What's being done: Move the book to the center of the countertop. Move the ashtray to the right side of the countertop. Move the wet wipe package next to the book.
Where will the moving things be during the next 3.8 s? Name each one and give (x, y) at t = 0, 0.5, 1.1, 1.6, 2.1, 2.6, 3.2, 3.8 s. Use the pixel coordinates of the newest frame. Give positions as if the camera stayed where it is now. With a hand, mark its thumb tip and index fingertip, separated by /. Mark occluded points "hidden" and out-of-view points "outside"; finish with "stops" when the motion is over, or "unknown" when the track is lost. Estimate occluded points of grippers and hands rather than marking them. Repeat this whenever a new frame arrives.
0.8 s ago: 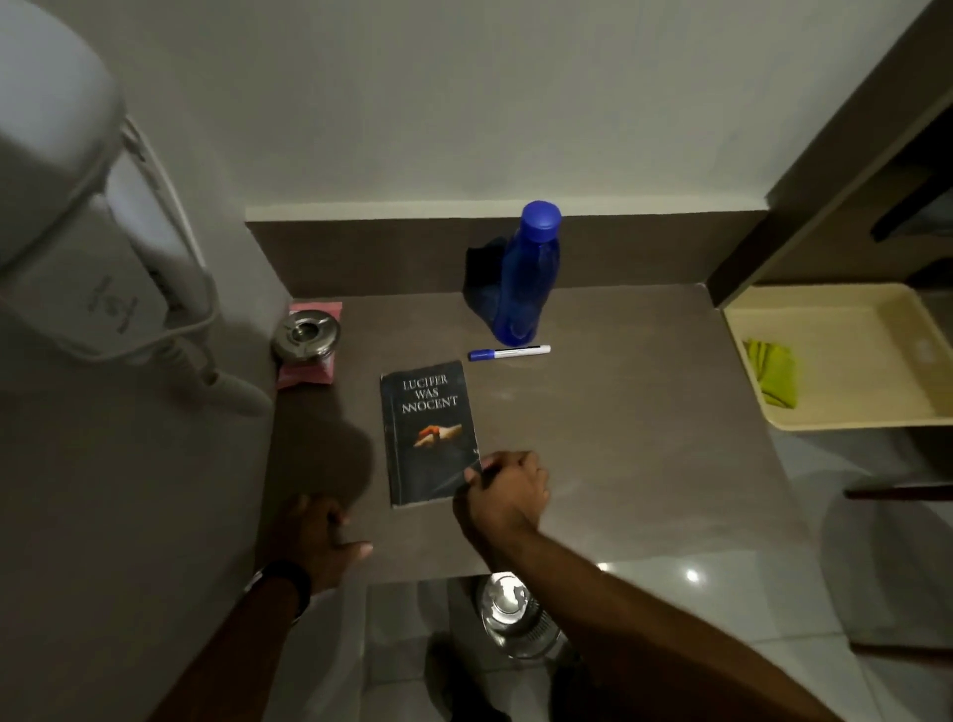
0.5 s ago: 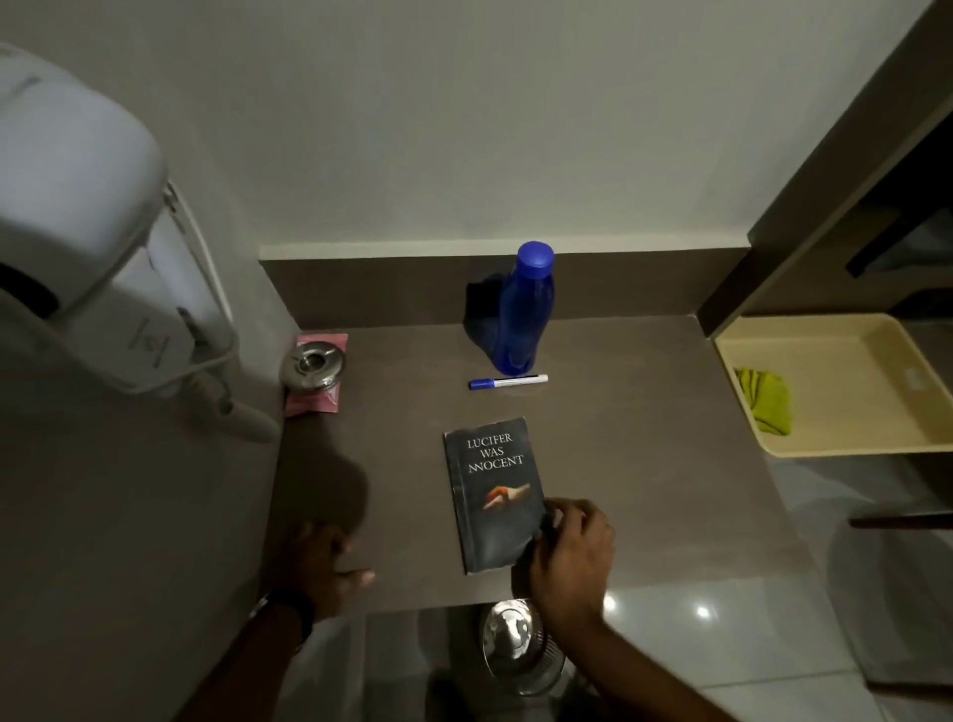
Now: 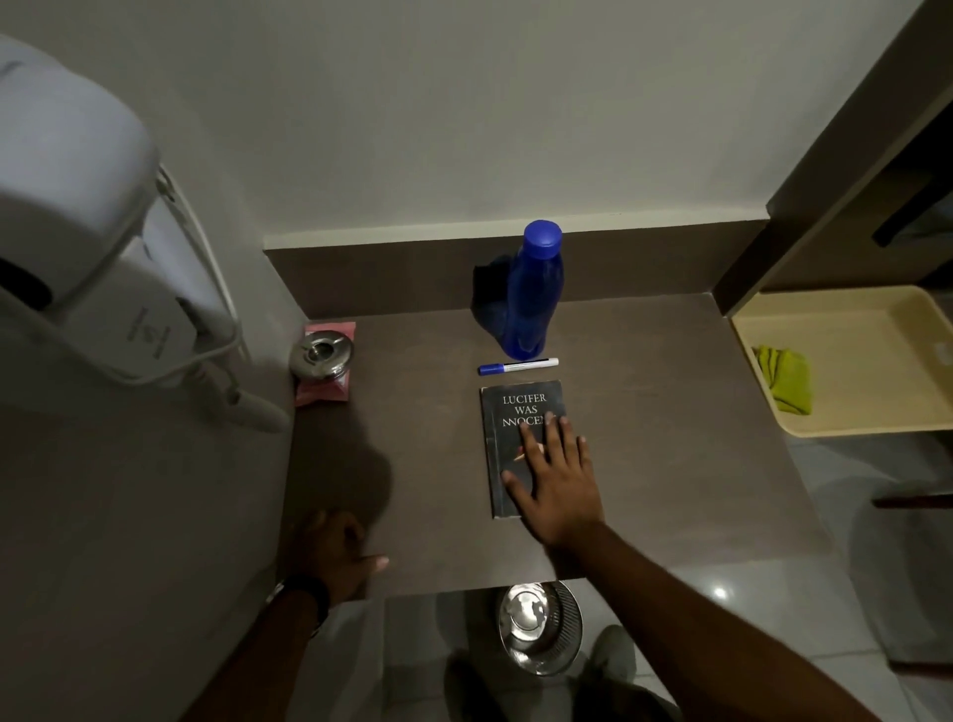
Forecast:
round metal ashtray: (322, 354) (322, 354) (317, 356) (503, 441) (665, 317) stops
right hand: (509, 470)/(530, 419) (488, 456)/(509, 410) (328, 380)/(331, 346) (500, 474)/(506, 445) (668, 340)/(678, 312) (519, 459)/(516, 420) (502, 495)/(507, 443) (325, 405)/(313, 366)

